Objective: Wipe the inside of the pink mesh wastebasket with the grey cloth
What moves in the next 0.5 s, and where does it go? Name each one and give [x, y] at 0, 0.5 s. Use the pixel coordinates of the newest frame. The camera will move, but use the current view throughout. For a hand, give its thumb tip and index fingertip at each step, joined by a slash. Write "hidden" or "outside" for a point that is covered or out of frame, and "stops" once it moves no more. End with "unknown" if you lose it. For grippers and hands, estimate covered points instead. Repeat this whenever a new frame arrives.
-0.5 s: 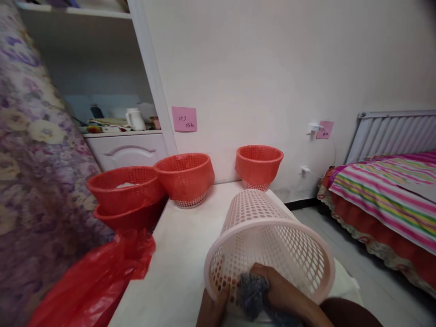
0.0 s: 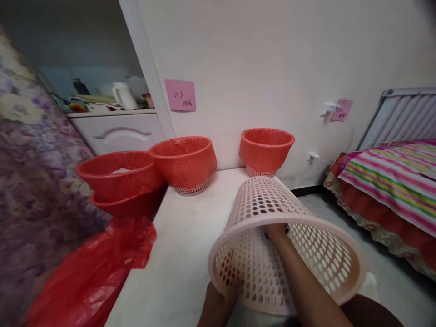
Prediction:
grey cloth: [274, 227] [254, 236]
right hand: [261, 209]/[256, 200] [260, 243]/[253, 228]

